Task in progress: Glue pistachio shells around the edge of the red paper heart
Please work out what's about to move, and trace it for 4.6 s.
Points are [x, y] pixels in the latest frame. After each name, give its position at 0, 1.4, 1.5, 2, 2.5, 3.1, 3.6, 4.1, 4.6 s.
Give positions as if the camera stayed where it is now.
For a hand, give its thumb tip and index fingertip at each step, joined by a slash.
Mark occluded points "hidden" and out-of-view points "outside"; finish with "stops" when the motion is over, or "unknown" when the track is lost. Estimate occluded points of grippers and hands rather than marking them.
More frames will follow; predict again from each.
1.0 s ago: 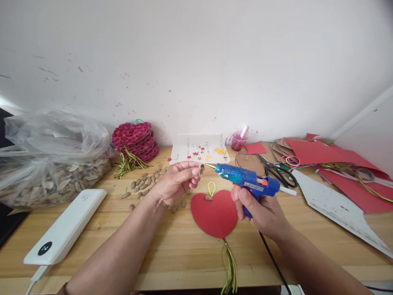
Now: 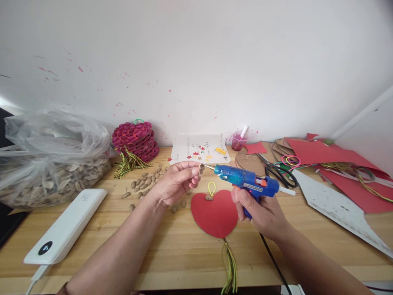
blue hot glue gun: [246, 181] [249, 168] [248, 168] [244, 170] stops
tan pistachio shell: [201, 168] [216, 187] [217, 191] [223, 196] [221, 195] stops
left hand: [203, 169]/[195, 177] [218, 189]/[214, 185] [218, 192]/[217, 189] [219, 198]/[223, 200] [215, 196]/[216, 197] [216, 195]/[217, 196] [215, 194]/[217, 195] [214, 195]/[216, 195] [212, 190]/[213, 192]
right hand: [237, 190]/[235, 201] [244, 166]/[235, 178] [238, 167]/[234, 177] [232, 173]/[233, 180] [232, 171]/[232, 181] stops

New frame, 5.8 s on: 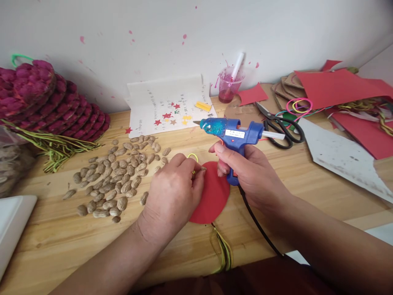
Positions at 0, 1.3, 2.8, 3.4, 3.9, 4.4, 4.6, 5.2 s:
left hand: [197, 170]/[198, 172] [184, 187]/[204, 174] [190, 186]/[199, 173] [185, 187]/[194, 178] unknown
right hand: [214, 141]/[218, 159] [218, 138]/[221, 147] [214, 139]/[216, 146] [213, 137]/[220, 142] stops

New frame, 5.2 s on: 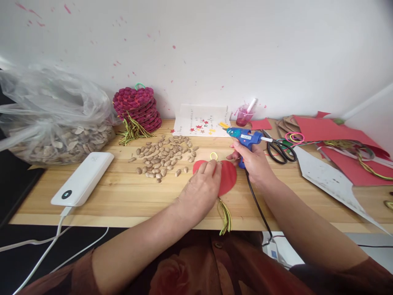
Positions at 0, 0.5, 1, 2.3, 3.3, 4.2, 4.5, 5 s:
left hand: [211, 178]/[220, 165] [221, 178]/[219, 175] [221, 178]/[220, 175] [172, 147]/[174, 148] [165, 177]/[167, 176] [165, 177]/[166, 182] [164, 178]/[165, 181] [163, 176]/[166, 175]

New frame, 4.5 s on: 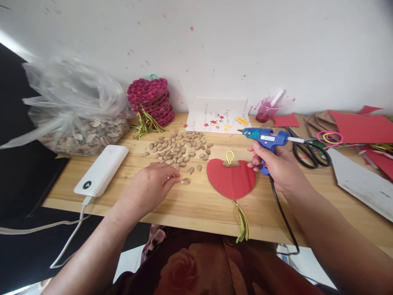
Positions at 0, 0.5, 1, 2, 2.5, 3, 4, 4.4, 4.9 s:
tan pistachio shell: [185, 181] [181, 174] stops
left hand: [178, 176]/[178, 178] [176, 173]/[180, 173] [153, 152]/[157, 152] [160, 154]/[164, 155] [153, 150]/[156, 151] [156, 153]/[161, 152] [152, 143]/[151, 135] [151, 146]/[149, 149] [155, 146]/[159, 145]

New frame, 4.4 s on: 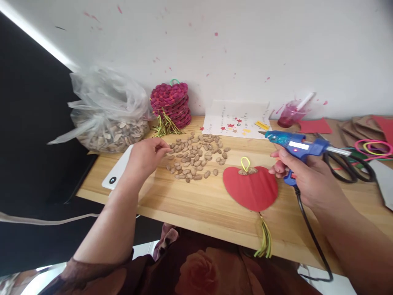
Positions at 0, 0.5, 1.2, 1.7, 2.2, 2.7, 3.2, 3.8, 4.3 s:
blue hot glue gun: [297, 146] [295, 146] [295, 145] [296, 146] [296, 146] [296, 146] [298, 147] [310, 145] [322, 143]
tan pistachio shell: hidden hidden hidden hidden hidden hidden [176, 152] [177, 150] [245, 161]
left hand: [169, 148]/[166, 150] [173, 148]/[176, 147] [174, 149]/[177, 150] [169, 146]/[173, 144] [172, 148]/[180, 152] [174, 149]/[176, 150] [174, 150]/[175, 150] [174, 148]/[171, 150] [238, 158]/[240, 162]
right hand: [276, 149]/[274, 156] [275, 148]/[273, 155] [274, 150]/[274, 155] [275, 150]/[274, 156] [275, 150]/[273, 157] [276, 149]/[274, 157] [276, 148]/[275, 155] [288, 146]/[284, 155] [299, 144]/[291, 153]

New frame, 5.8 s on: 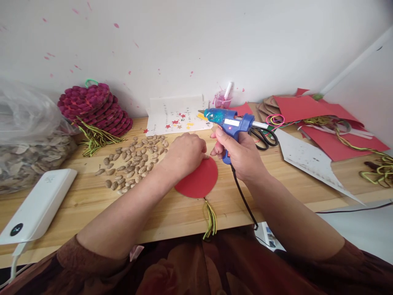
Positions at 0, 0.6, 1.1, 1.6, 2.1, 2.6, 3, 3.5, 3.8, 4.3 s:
blue hot glue gun: [230, 124] [229, 124] [238, 116] [220, 136] [217, 144] [219, 144] [218, 145] [217, 143] stops
tan pistachio shell: hidden hidden [198, 141] [170, 130] [172, 133] stops
left hand: [203, 153]/[201, 155] [207, 150]/[200, 157] [196, 143]/[196, 145] [170, 131]/[168, 138] stops
right hand: [214, 126]/[215, 137] [215, 127]/[215, 139] [226, 119]/[220, 132] [210, 148]/[206, 158] [203, 155]/[207, 169] [203, 158]/[206, 167] [203, 158]/[205, 167] [201, 156]/[205, 167] [202, 157]/[206, 166] [205, 151]/[209, 162]

